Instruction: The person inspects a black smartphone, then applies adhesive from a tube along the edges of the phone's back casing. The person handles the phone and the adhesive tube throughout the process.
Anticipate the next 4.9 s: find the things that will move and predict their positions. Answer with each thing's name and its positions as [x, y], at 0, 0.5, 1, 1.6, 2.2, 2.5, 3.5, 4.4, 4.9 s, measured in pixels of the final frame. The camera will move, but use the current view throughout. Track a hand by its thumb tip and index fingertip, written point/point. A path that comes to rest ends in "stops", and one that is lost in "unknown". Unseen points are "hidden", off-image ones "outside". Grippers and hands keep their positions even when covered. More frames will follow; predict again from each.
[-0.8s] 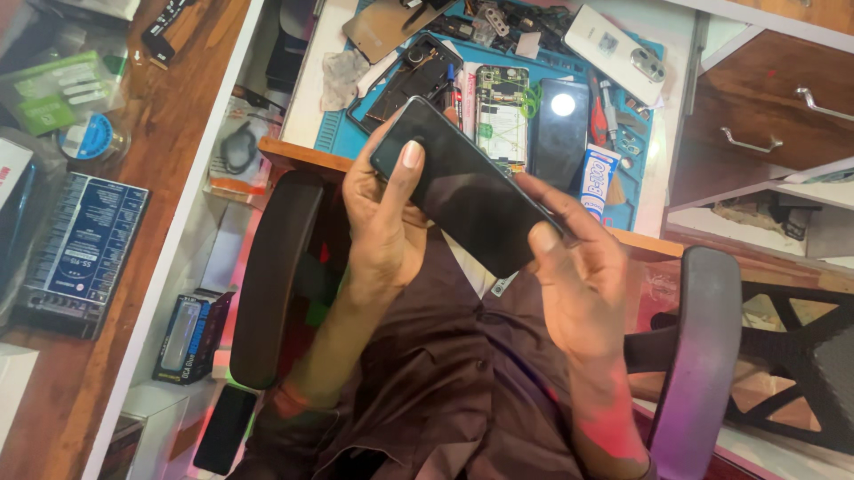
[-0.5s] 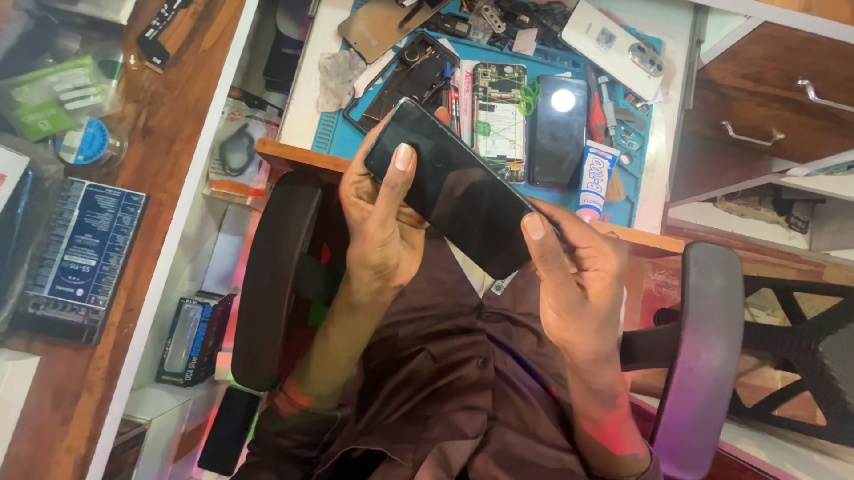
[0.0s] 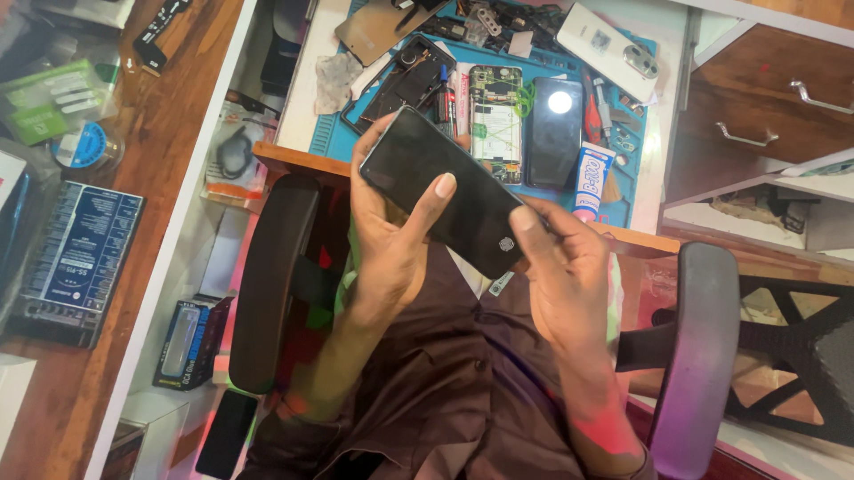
black smartphone: [447, 192] [443, 203] [439, 200] [443, 209] [471, 221] [467, 214] [448, 178] [451, 198] [454, 208]
left hand: [452, 183]/[402, 117] [461, 197]/[409, 104] [459, 192]/[403, 94] [463, 202]/[422, 95] [444, 159]/[475, 127] [455, 161]/[475, 131] [436, 166]/[394, 91] [449, 185]/[420, 99] [455, 193]/[432, 107]
right hand: [523, 217]/[506, 198] [498, 235]/[504, 186] [491, 241]/[500, 192] [484, 248]/[497, 189] [502, 237]/[484, 192] [520, 223]/[482, 187] [543, 212]/[511, 174] [474, 242]/[504, 173] [486, 254]/[508, 183]

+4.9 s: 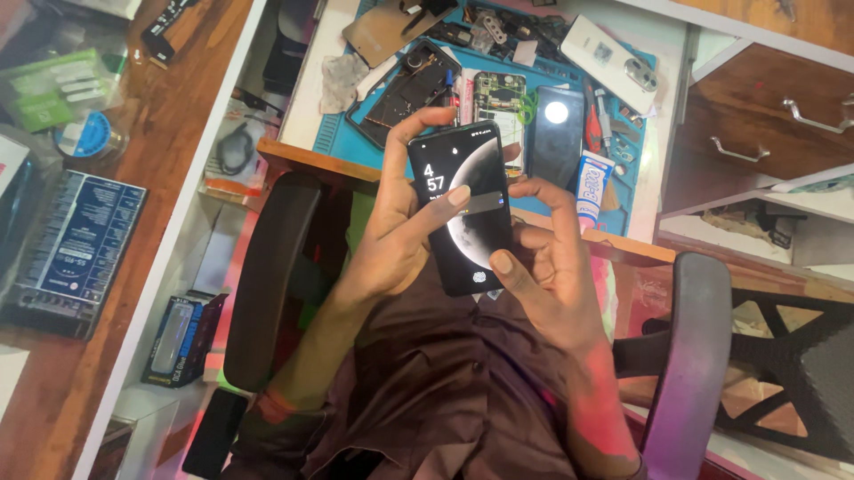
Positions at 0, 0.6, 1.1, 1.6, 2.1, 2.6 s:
black smartphone: [464, 208] [457, 199] [455, 203] [448, 182] [465, 198] [491, 197]
left hand: [468, 193]/[447, 107] [460, 186]/[434, 103] [458, 187]/[433, 110] [418, 166]/[372, 99] [410, 174]/[373, 93] [440, 203]/[446, 162]
right hand: [495, 255]/[518, 186] [495, 258]/[511, 179] [469, 300]/[503, 180] [508, 246]/[514, 186] [532, 227]/[528, 182] [553, 221]/[550, 174]

